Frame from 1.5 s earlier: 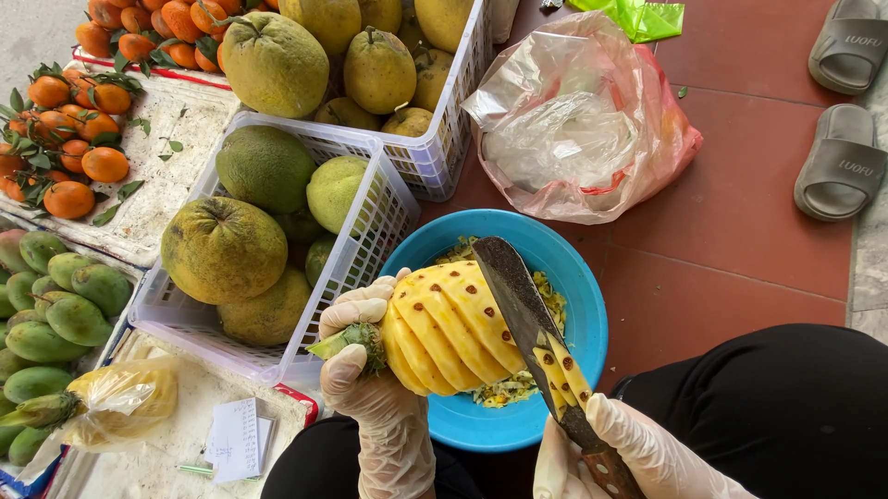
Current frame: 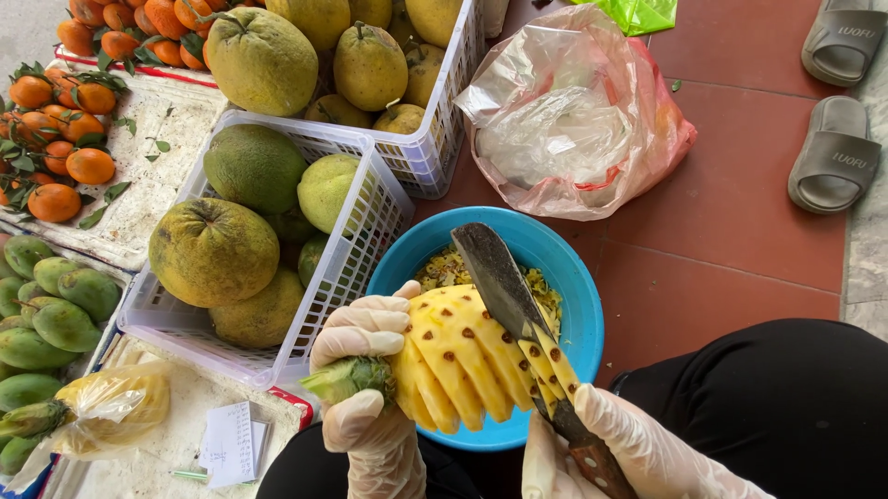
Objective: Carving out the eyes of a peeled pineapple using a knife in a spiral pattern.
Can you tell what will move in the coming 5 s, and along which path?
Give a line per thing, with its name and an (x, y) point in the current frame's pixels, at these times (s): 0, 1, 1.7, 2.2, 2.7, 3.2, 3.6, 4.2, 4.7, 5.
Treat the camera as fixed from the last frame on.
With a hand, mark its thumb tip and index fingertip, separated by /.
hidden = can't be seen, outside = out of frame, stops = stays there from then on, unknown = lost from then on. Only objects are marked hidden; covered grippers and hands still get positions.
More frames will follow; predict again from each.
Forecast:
peeled yellow pineapple: (458, 356) (440, 312) (446, 328) (469, 338) (448, 330) (452, 336) (464, 346) (455, 322) (482, 339) (523, 328)
dark knife with wooden handle: (541, 353) (550, 382) (536, 392) (523, 364) (559, 363) (560, 369) (550, 358) (568, 336) (550, 290) (561, 294)
left hand: (372, 407)/(391, 350) (343, 338)/(364, 303) (350, 337)/(385, 305) (365, 340)/(389, 315) (355, 320)/(381, 298) (358, 324)/(391, 299) (367, 327)/(402, 299) (358, 325)/(386, 295) (391, 327)/(396, 315) (434, 361)/(400, 301)
right hand: (588, 391)/(531, 407) (576, 430)/(584, 445) (577, 445)/(578, 451) (562, 421)/(557, 438) (602, 401)/(554, 418) (605, 416)/(571, 429) (596, 402)/(551, 437) (577, 370)/(548, 404) (548, 263)/(523, 294) (531, 253)/(516, 288)

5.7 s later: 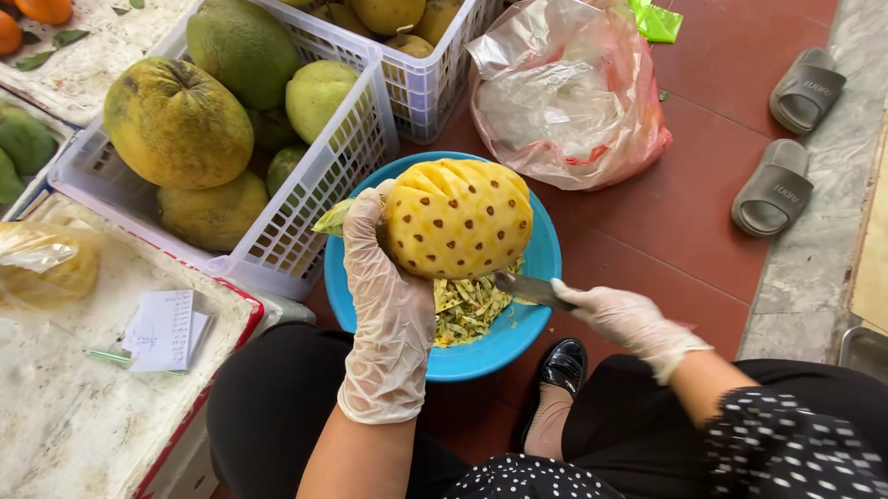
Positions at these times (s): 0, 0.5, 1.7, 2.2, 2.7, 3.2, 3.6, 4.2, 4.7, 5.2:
peeled yellow pineapple: (455, 218) (464, 184) (468, 176) (480, 174) (539, 171) (491, 187) (492, 193) (501, 183) (501, 180) (513, 181)
dark knife with wooden handle: (544, 292) (698, 189) (533, 258) (536, 264) (548, 246) (593, 271) (570, 271) (616, 259) (540, 275) (535, 282)
left hand: (375, 196)/(369, 194) (354, 154)/(373, 152) (368, 154)/(392, 122) (380, 152)/(403, 115) (442, 167)/(476, 123) (394, 157)/(428, 126) (395, 163)/(428, 126) (410, 156)/(435, 125) (406, 161)/(431, 131) (421, 162)/(448, 123)
right hand: (578, 312)/(552, 287) (697, 221)/(641, 219) (559, 305)/(536, 313) (571, 307)/(544, 329) (582, 290)/(538, 313) (632, 289)/(550, 365) (610, 299)/(550, 353) (640, 297)/(569, 335) (563, 317)/(538, 338) (566, 319)/(538, 340)

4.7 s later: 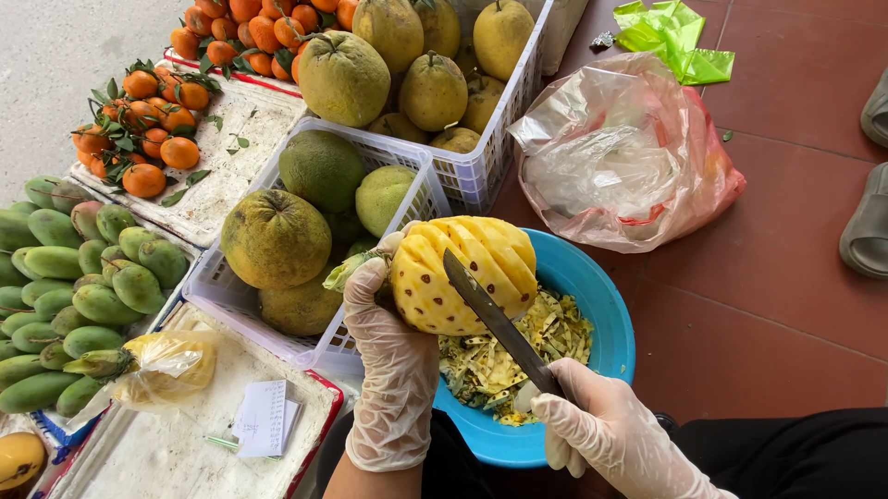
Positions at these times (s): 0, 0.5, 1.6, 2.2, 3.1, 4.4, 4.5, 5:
peeled yellow pineapple: (462, 274) (465, 278) (468, 284) (479, 286) (472, 279) (471, 272) stops
dark knife with wooden handle: (522, 351) (516, 358) (548, 352) (535, 333) (523, 358) (523, 390) (517, 387) (514, 367)
left hand: (376, 272)/(399, 243) (378, 277)/(407, 237) (383, 276)/(407, 243) (397, 277)/(425, 236) (381, 282)/(408, 244) (384, 277)/(409, 246) (383, 275)/(402, 245) (380, 273)/(387, 253)
right hand: (539, 394)/(530, 412) (538, 396)/(529, 414) (579, 385)/(536, 432) (558, 335)/(501, 415) (544, 411)/(548, 428) (555, 438)/(543, 436) (538, 434)/(545, 434) (528, 409)/(539, 424)

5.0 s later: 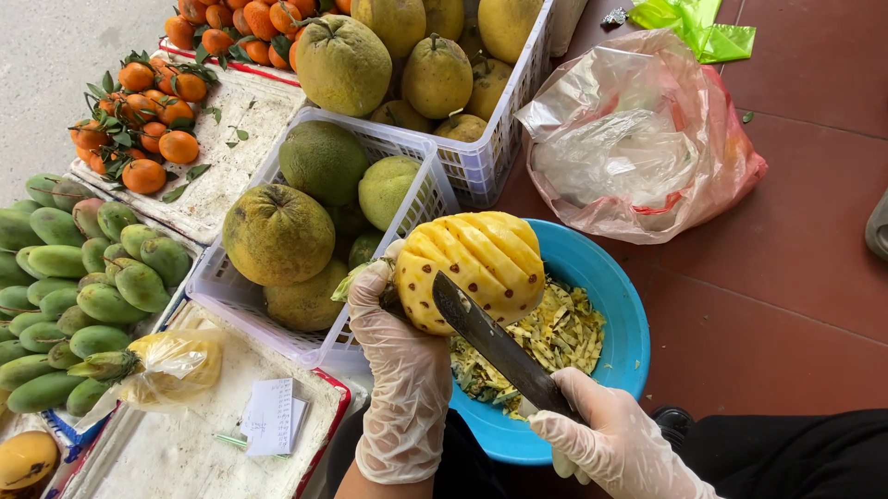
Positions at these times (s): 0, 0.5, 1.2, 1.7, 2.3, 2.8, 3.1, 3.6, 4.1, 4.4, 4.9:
peeled yellow pineapple: (469, 272) (475, 275) (477, 276) (481, 272) (483, 279) (480, 287) (490, 289) (483, 286) (484, 275) (488, 273) (495, 277)
dark knife with wooden handle: (520, 369) (527, 367) (523, 371) (509, 348) (546, 378) (559, 349) (547, 340) (572, 327) (519, 357) stops
left hand: (379, 274)/(387, 253) (387, 277)/(407, 244) (387, 276)/(412, 243) (401, 288)/(414, 246) (410, 280)/(426, 239) (402, 274)/(425, 242) (414, 279)/(435, 247) (419, 281)/(427, 245) (401, 275)/(417, 248) (405, 273)/(423, 246) (412, 285)/(427, 247)
right hand: (535, 414)/(546, 427) (541, 412)/(542, 422) (540, 414)/(541, 424) (525, 393)/(525, 409) (565, 422)/(526, 425) (593, 384)/(561, 396) (576, 368)/(523, 434) (595, 353)/(525, 416) (531, 410)/(530, 411) (530, 404)/(537, 413) (528, 401)/(536, 410)

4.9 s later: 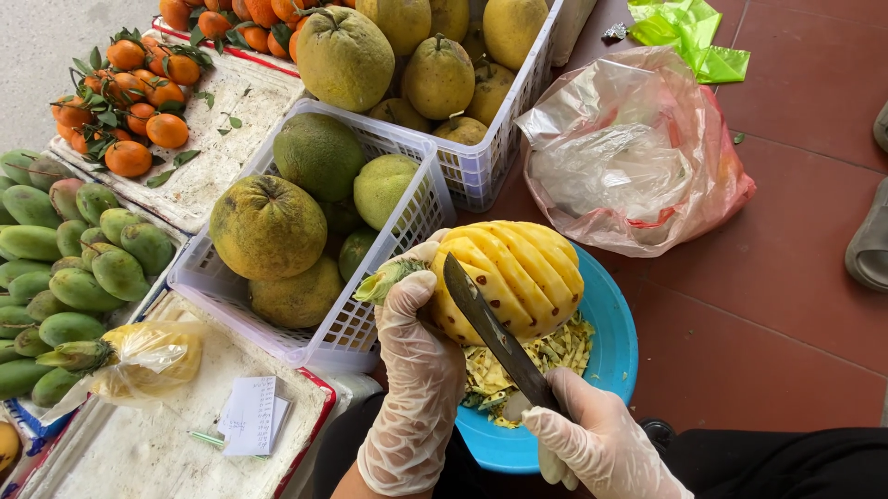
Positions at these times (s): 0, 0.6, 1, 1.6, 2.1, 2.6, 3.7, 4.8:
peeled yellow pineapple: (505, 283) (499, 284) (504, 287) (508, 290) (514, 291) (498, 272) (491, 265) (498, 278)
dark knife with wooden handle: (516, 359) (561, 358) (551, 360) (544, 357) (541, 341) (521, 360) (509, 325) (541, 351)
left hand: (420, 286)/(436, 248) (423, 277)/(442, 246) (424, 275)/(441, 252) (427, 282)/(439, 255) (453, 288)/(456, 257) (442, 274)/(432, 252) (462, 286)/(435, 252) (445, 277)/(434, 247)
right hand: (530, 410)/(534, 419) (588, 397)/(544, 417) (580, 392)/(544, 408) (570, 379)/(537, 446) (568, 344)/(519, 416) (547, 413)/(531, 423) (520, 367)/(511, 391) (564, 359)/(511, 433)

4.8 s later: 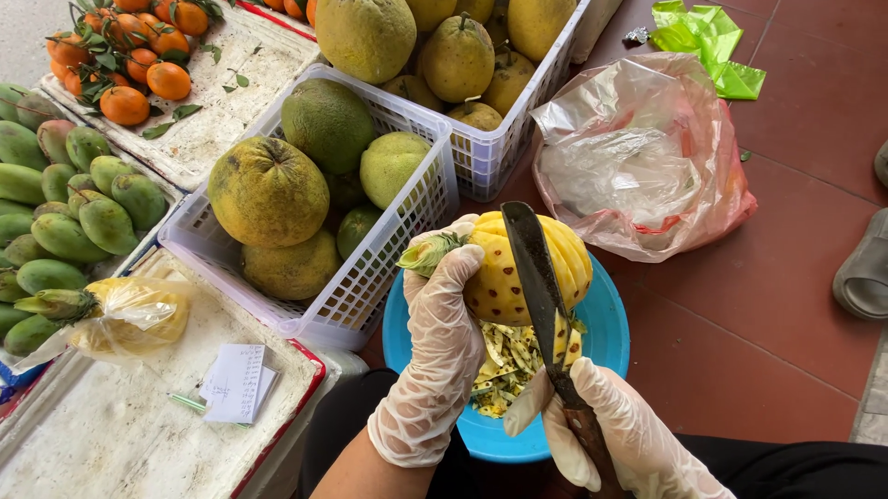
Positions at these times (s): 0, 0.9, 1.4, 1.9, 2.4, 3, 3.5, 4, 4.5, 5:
peeled yellow pineapple: (522, 269) (581, 311) (591, 285) (551, 272) (536, 265) (546, 273) (525, 268) (530, 275) (529, 274) (541, 280)
dark knife with wooden handle: (558, 347) (669, 366) (661, 366) (610, 353) (596, 340) (584, 329) (552, 365) (608, 337) (603, 341) (587, 328)
left hand: (469, 262)/(458, 232) (542, 298)/(518, 269) (496, 282)/(504, 268) (464, 270)/(471, 264) (455, 263)/(466, 255) (465, 274)/(465, 262) (441, 263)/(473, 242) (451, 257)/(463, 251) (450, 256)/(460, 252) (466, 258)/(465, 249)
right hand: (584, 356)/(518, 427) (703, 370)/(612, 435) (690, 418)/(669, 425) (633, 402)/(637, 399) (612, 384)/(621, 392) (591, 369)/(599, 384) (580, 410)/(583, 379) (633, 369)/(621, 414) (627, 366)/(623, 426) (615, 325)/(603, 401)

